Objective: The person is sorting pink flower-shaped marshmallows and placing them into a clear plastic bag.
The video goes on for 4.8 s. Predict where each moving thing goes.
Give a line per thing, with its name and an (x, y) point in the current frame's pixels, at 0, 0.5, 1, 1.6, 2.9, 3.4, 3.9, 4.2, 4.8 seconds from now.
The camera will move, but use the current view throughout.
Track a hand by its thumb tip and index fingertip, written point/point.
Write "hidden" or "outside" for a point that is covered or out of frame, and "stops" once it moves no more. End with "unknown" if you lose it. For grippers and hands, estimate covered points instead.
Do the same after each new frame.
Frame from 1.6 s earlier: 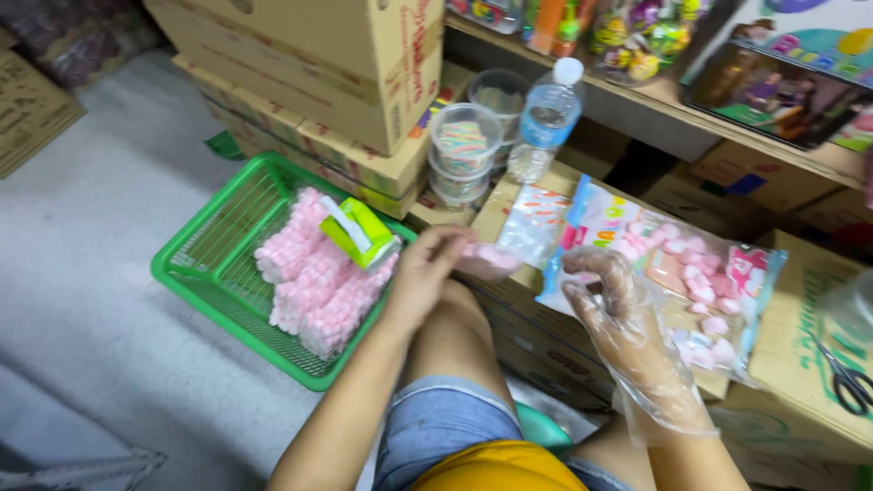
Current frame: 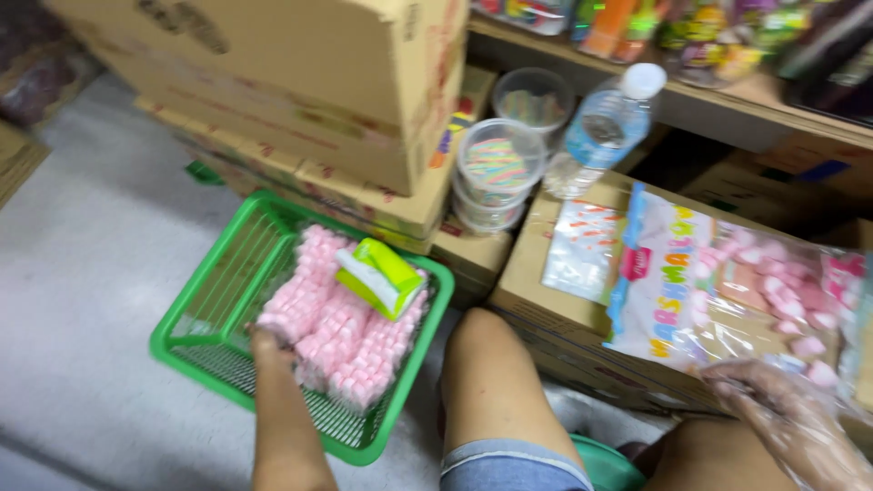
small clear bag of pink marshmallows: (282, 319) (281, 329) (315, 374) stops
small clear plastic bag: hidden hidden hidden (580, 245) (722, 475) outside (811, 471) (804, 467) (806, 483)
left hand: (247, 323)/(280, 320) (249, 319)/(271, 323) (530, 291)/(545, 271) (570, 295)/(576, 276) (696, 420)/(706, 424) (751, 472)/(762, 441) (796, 449)/(790, 440) (784, 436)/(790, 431) (813, 448)/(794, 437)
right hand: (721, 388)/(707, 377) (763, 411)/(745, 396) (819, 446)/(798, 428) outside/(848, 489) outside outside outside/(856, 457) (863, 483)/(846, 458) (872, 488)/(858, 474)

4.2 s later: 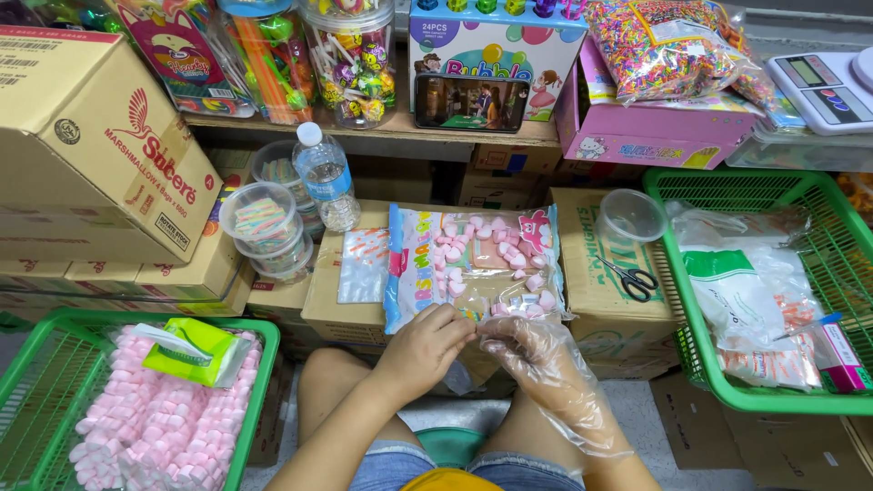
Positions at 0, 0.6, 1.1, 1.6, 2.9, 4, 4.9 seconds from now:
small clear plastic bag: (473, 352) (465, 359) (464, 355) (447, 345) (387, 251) (497, 237) (499, 236)
left hand: (469, 338)/(472, 333) (472, 336)/(464, 334) (477, 348)/(466, 315) (433, 327)/(413, 346) (386, 255)/(403, 238) (491, 248)/(491, 237) (492, 240)/(501, 210)
right hand: (490, 344)/(481, 332) (485, 342)/(480, 338) (492, 332)/(495, 334) (469, 330)/(473, 328) (463, 301)/(468, 272) (512, 231)/(502, 217) (500, 249)/(504, 242)

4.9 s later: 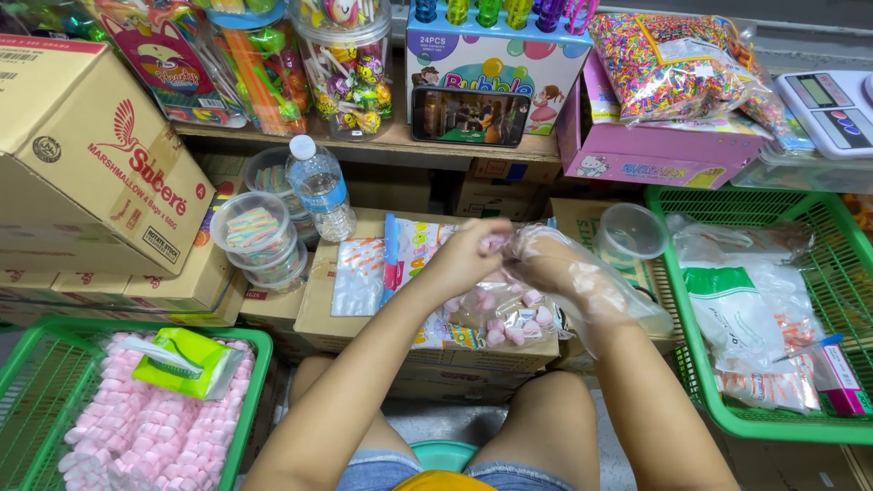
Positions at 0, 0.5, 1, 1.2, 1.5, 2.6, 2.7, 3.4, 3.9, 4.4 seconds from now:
small clear plastic bag: (496, 254) (479, 327) (483, 357) (474, 371) (473, 373) (469, 366) (471, 363) (465, 360) (463, 360) (413, 332)
left hand: (489, 259)/(500, 228) (470, 324)/(477, 309) (477, 364)/(481, 336) (459, 367)/(468, 354) (461, 370)/(468, 362) (465, 379)/(470, 356) (466, 378)/(471, 355) (458, 359)/(462, 348) (458, 366)/(461, 344) (403, 320)/(419, 302)
right hand: (498, 268)/(502, 259) (522, 324)/(502, 312) (527, 366)/(509, 327) (507, 387)/(482, 371) (494, 385)/(476, 358) (496, 380)/(486, 371) (496, 377)/(481, 366) (489, 381)/(464, 371) (490, 378)/(480, 381) (476, 314)/(458, 279)

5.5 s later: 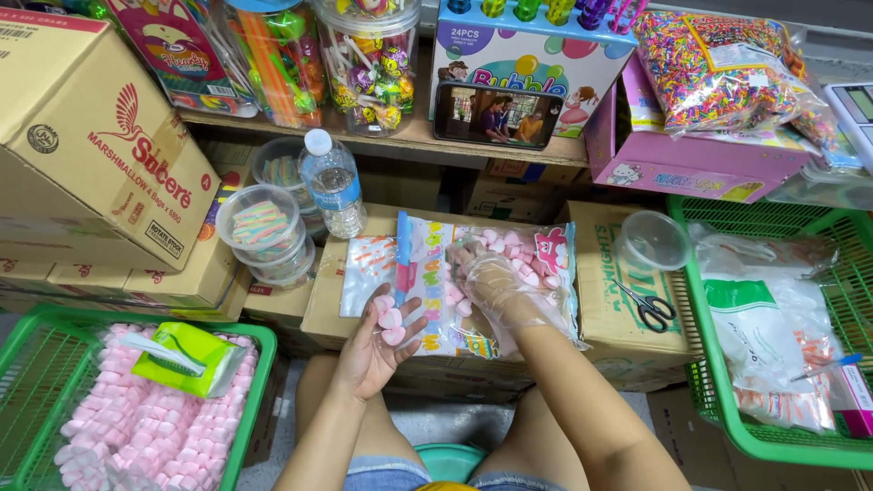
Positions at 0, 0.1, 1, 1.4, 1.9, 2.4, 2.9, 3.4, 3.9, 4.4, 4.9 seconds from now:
small clear plastic bag: (390, 319) (389, 319) (389, 318) (405, 305) (419, 297) (416, 299) (443, 308) (443, 305) (440, 304) (444, 307) (449, 306)
left hand: (373, 304)/(390, 286) (371, 304)/(390, 287) (369, 301)/(392, 289) (382, 285)/(410, 277) (395, 277)/(418, 268) (395, 282)/(410, 272) (423, 287)/(442, 285) (421, 287)/(437, 281) (421, 289)/(432, 280) (441, 300)/(443, 278) (444, 300)/(446, 278)
right hand: (461, 280)/(456, 263) (466, 279)/(460, 266) (475, 305)/(468, 291) (491, 301)/(485, 295) (499, 267)/(497, 271) (468, 291)/(472, 278) (495, 297)/(478, 273) (500, 254)/(492, 261) (496, 267)/(496, 267) (504, 267)/(502, 256) (500, 278)/(491, 256)

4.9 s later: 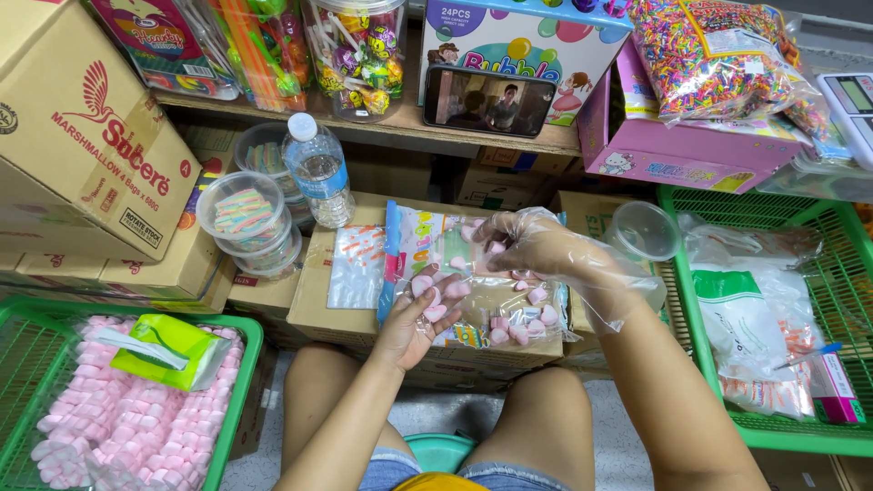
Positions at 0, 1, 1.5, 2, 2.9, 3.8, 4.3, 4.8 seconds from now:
small clear plastic bag: (439, 295) (444, 290) (451, 291) (459, 300) (452, 297) (454, 301) (458, 306) (460, 308)
left hand: (434, 289)/(436, 266) (445, 292)/(441, 268) (453, 285)/(450, 269) (453, 281)/(457, 277) (449, 279)/(450, 279) (435, 275)/(448, 268) (447, 281)/(453, 270) (451, 283)/(455, 273)
right hand: (490, 266)/(482, 244) (492, 258)/(477, 241) (481, 268)/(470, 263) (470, 290)/(472, 275) (474, 286)/(470, 287) (486, 296)/(484, 299) (492, 293)/(489, 302) (492, 308)/(493, 309)

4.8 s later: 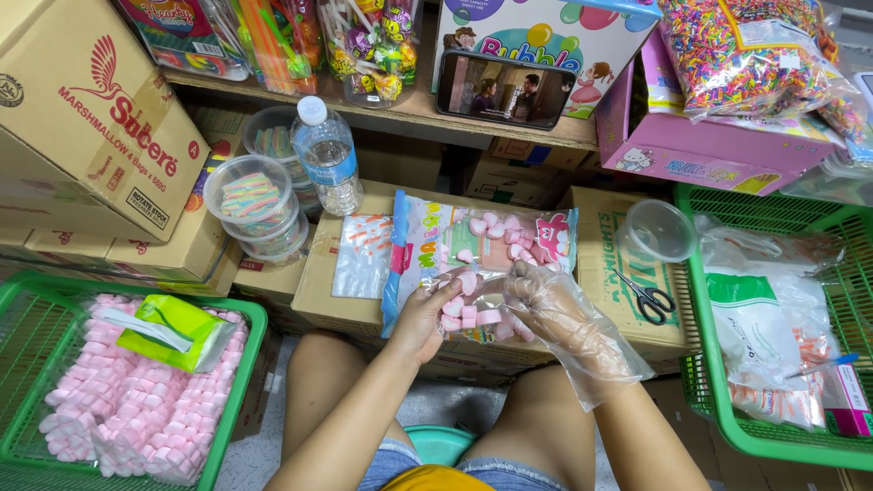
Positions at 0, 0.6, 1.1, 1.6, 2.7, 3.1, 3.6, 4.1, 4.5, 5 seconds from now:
small clear plastic bag: (468, 304) (471, 306) (469, 306) (468, 309) (464, 300) (433, 298) (405, 303) (402, 303) (407, 301) (410, 301)
left hand: (460, 279)/(464, 268) (467, 283)/(471, 276) (468, 284)/(469, 277) (466, 286)/(465, 277) (466, 285)/(466, 276) (405, 269)/(439, 265) (391, 286)/(406, 281) (386, 283)/(405, 277) (393, 286)/(414, 280) (396, 286)/(417, 278)
right hand: (502, 307)/(503, 307) (502, 290)/(494, 294) (486, 311)/(481, 294) (487, 317)/(478, 279) (499, 293)/(489, 295) (529, 263)/(516, 260) (453, 298)/(446, 253) (451, 295)/(443, 273) (451, 295)/(448, 275) (472, 291)/(484, 278)

